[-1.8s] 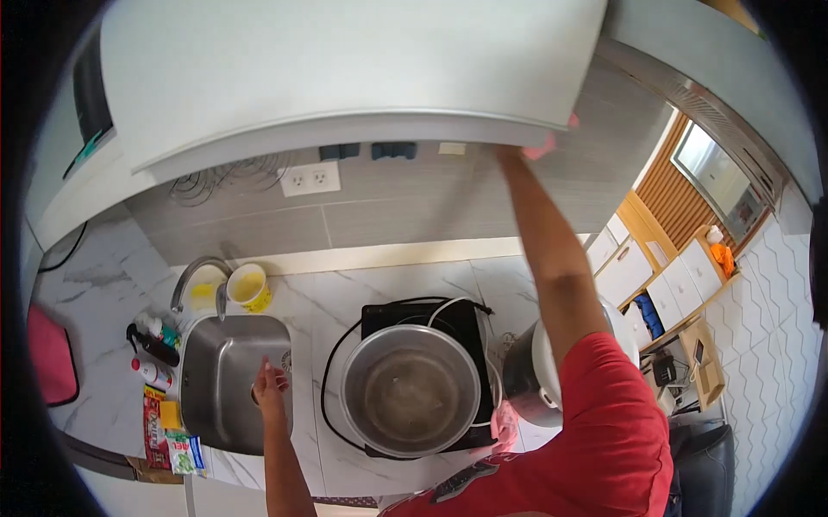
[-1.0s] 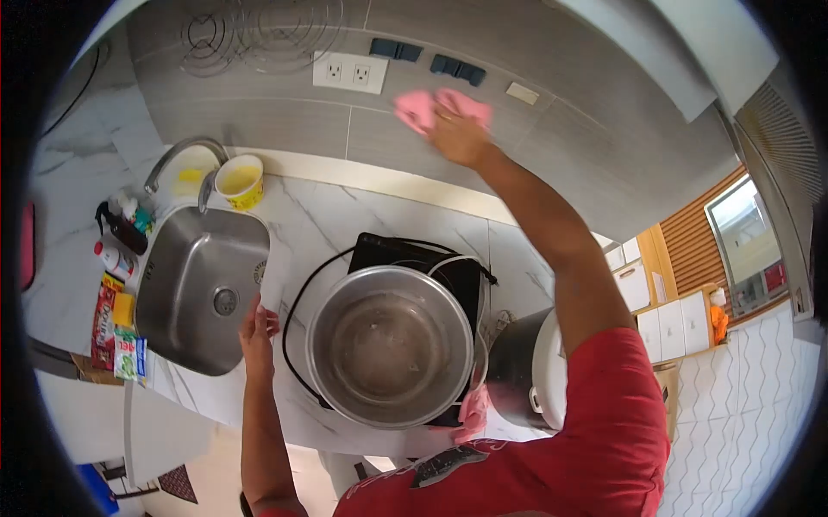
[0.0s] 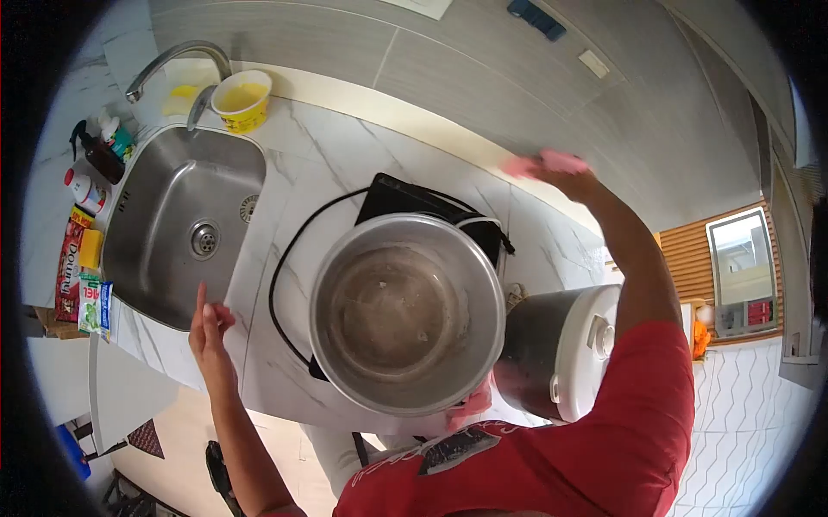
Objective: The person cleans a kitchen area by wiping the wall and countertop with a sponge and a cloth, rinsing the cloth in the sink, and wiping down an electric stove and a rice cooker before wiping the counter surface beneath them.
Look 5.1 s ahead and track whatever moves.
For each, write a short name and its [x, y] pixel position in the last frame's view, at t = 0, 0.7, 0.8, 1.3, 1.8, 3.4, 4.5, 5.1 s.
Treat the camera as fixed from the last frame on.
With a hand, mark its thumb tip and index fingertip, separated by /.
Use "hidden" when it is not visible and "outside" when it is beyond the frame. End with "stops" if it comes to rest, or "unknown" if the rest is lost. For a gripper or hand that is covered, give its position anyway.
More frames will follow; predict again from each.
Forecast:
pink cloth: [546, 164] [488, 179] [532, 204] [477, 177] [561, 223] [571, 361] [497, 353] [612, 337]
left hand: [206, 307]/[206, 287] [212, 319]/[205, 296] [211, 329]/[203, 306] [235, 303]/[228, 280] [417, 474]/[360, 440] [587, 383]/[545, 361] [627, 408]/[604, 424] [585, 433]/[552, 424]
right hand: [540, 135]/[534, 123] [491, 200]/[479, 174] [517, 213]/[511, 191] [475, 198]/[465, 172] [567, 239]/[555, 217] [580, 377]/[575, 376] [494, 351]/[495, 349] [617, 338]/[617, 330]

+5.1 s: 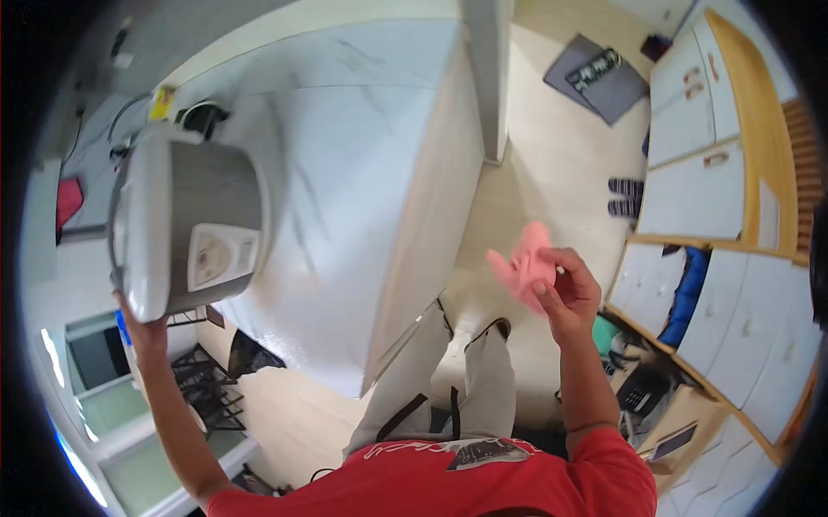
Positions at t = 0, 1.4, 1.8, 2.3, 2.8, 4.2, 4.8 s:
pink cloth: [528, 268] [324, 265] [260, 255] [267, 291] [212, 292] [137, 313] [305, 306]
pink cloth: [183, 251] [183, 251] [183, 251] [182, 257] [106, 263] [147, 208] [147, 208]
white and grey rice cooker: [184, 222] [217, 171] [210, 141] [206, 130] [206, 130] [188, 212] [228, 180]
white power cord: [266, 160] [266, 160] [266, 160] [266, 160] [266, 160] [203, 120] [260, 107]
left hand: [119, 295]/[131, 277] [124, 223]/[140, 207] [118, 210]/[132, 208] [178, 271]/[166, 257] [99, 272]/[96, 268] [102, 172]/[93, 153] [132, 119]/[145, 75]
right hand: [533, 276]/[538, 250] [335, 301]/[306, 263] [251, 278]/[233, 244] [274, 305]/[254, 277] [219, 314]/[205, 306] [133, 233]/[124, 194] [315, 273]/[332, 254]

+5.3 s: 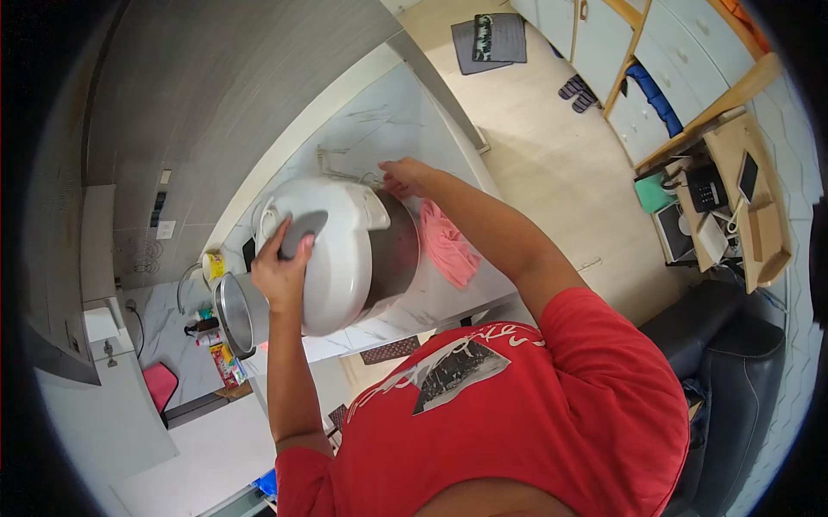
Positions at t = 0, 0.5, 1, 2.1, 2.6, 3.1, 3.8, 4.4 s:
white and grey rice cooker: [336, 253] [334, 274] stops
white power cord: [349, 173] [336, 188] [232, 184] [124, 489] outside [288, 493] [269, 470] [253, 455]
left hand: [312, 235]/[286, 218] [318, 271]/[288, 246] [232, 232]/[220, 217] [145, 469]/[128, 464] outside outside [232, 475]/[219, 469] [251, 469]/[231, 458]
right hand: [376, 169]/[382, 182] [363, 176]/[371, 181] [186, 160]/[217, 165] unknown

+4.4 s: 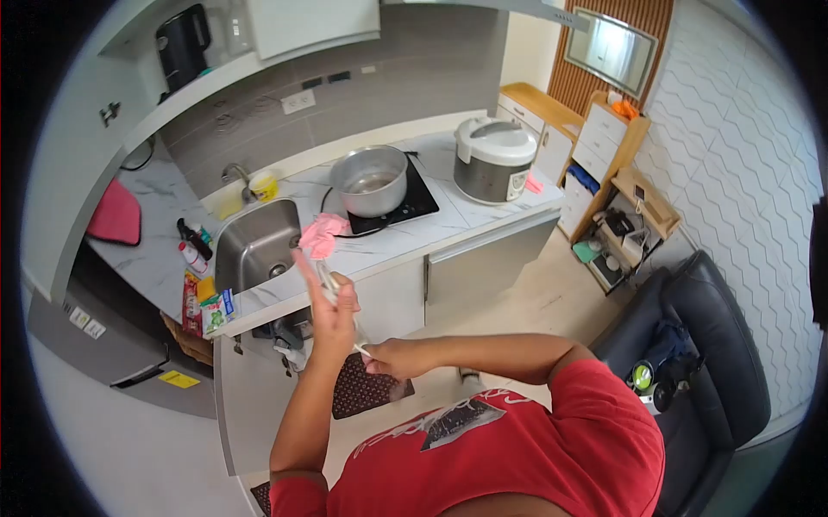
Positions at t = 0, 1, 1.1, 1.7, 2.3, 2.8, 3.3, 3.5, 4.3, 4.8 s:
metal inner pot: [370, 180] [370, 180] [370, 180] [370, 180] [370, 180] [370, 180] [370, 180] [370, 180] [373, 160] [494, 127]
white power cord: [334, 295] [447, 100] [436, 99] [470, 98] [473, 119] [335, 143] [358, 179] [367, 181] [373, 170] [373, 170]
left hand: [347, 290]/[310, 254] [448, 84]/[440, 77] [438, 81]/[434, 75] [476, 96]/[480, 91] [495, 126]/[499, 114] [350, 144]/[350, 127] [379, 193]/[385, 194] [379, 195]/[383, 197] [345, 166]/[342, 166] [468, 119]/[465, 120]
right hand: [373, 360]/[371, 356] [460, 116]/[463, 124] [468, 126]/[479, 130] [516, 76]/[515, 87] [523, 75]/[515, 85] [486, 105]/[491, 113] [483, 109]/[490, 120] [477, 118]/[486, 127] [517, 77]/[513, 90] [534, 70]/[526, 81]

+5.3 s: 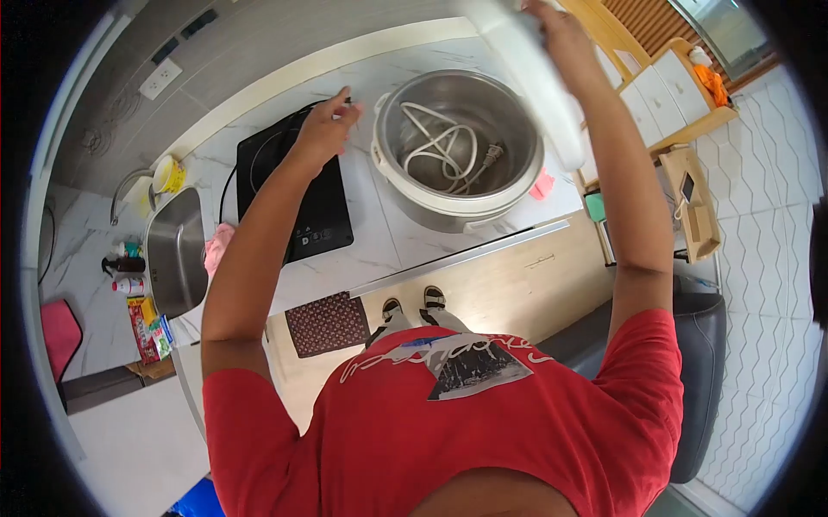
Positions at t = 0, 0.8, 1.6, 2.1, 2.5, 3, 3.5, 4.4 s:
pink cloth: [541, 186] hidden [252, 270] [266, 241] [273, 191] [253, 145] [208, 171] [265, 214]
pink cloth: [219, 248] [219, 248] [173, 280] [203, 304] stops
white and grey rice cooker: [459, 151] [441, 146] stops
left hand: [364, 113]/[349, 96] [297, 239]/[272, 224] [167, 286]/[159, 271] [250, 255]/[231, 232] [271, 213]/[240, 184] [217, 195]/[204, 180] [225, 208]/[214, 198] [237, 206]/[220, 195]
right hand: [521, 4]/[515, 28] [534, 161]/[537, 143] [346, 223]/[345, 229] [303, 218]/[319, 191] [308, 174]/[314, 144] [281, 137]/[284, 123] [251, 166]/[242, 155] [318, 206]/[321, 180]

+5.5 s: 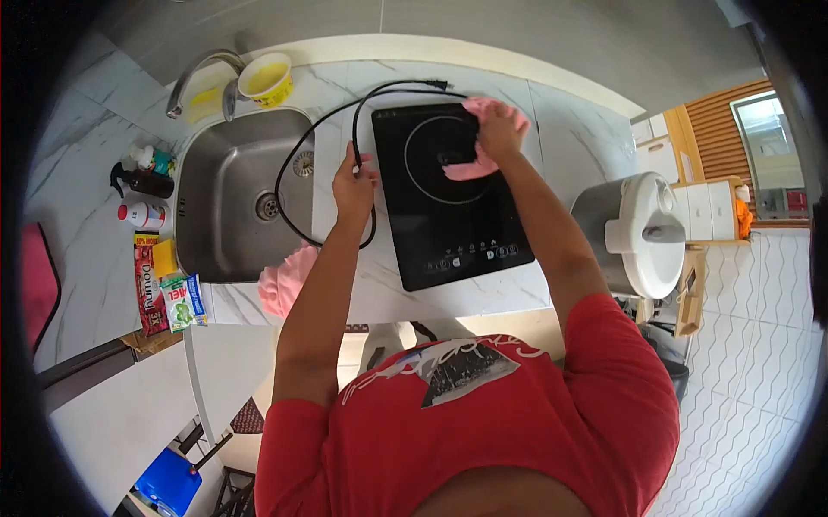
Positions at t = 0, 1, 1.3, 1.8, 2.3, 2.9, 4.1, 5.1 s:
pink cloth: [492, 132] [492, 165] stops
left hand: [365, 165]/[352, 140] [364, 195]/[363, 158] [343, 222]/[333, 185] [347, 302]/[341, 273] [383, 267]/[375, 245] [381, 261]/[374, 242] [398, 256]/[368, 234] [387, 253]/[371, 237]
right hand: [472, 123]/[476, 103] outside outside [473, 42]/[479, 55] [515, 252]/[511, 249] [495, 262]/[502, 253] [513, 257]/[506, 251] [497, 295]/[492, 266]

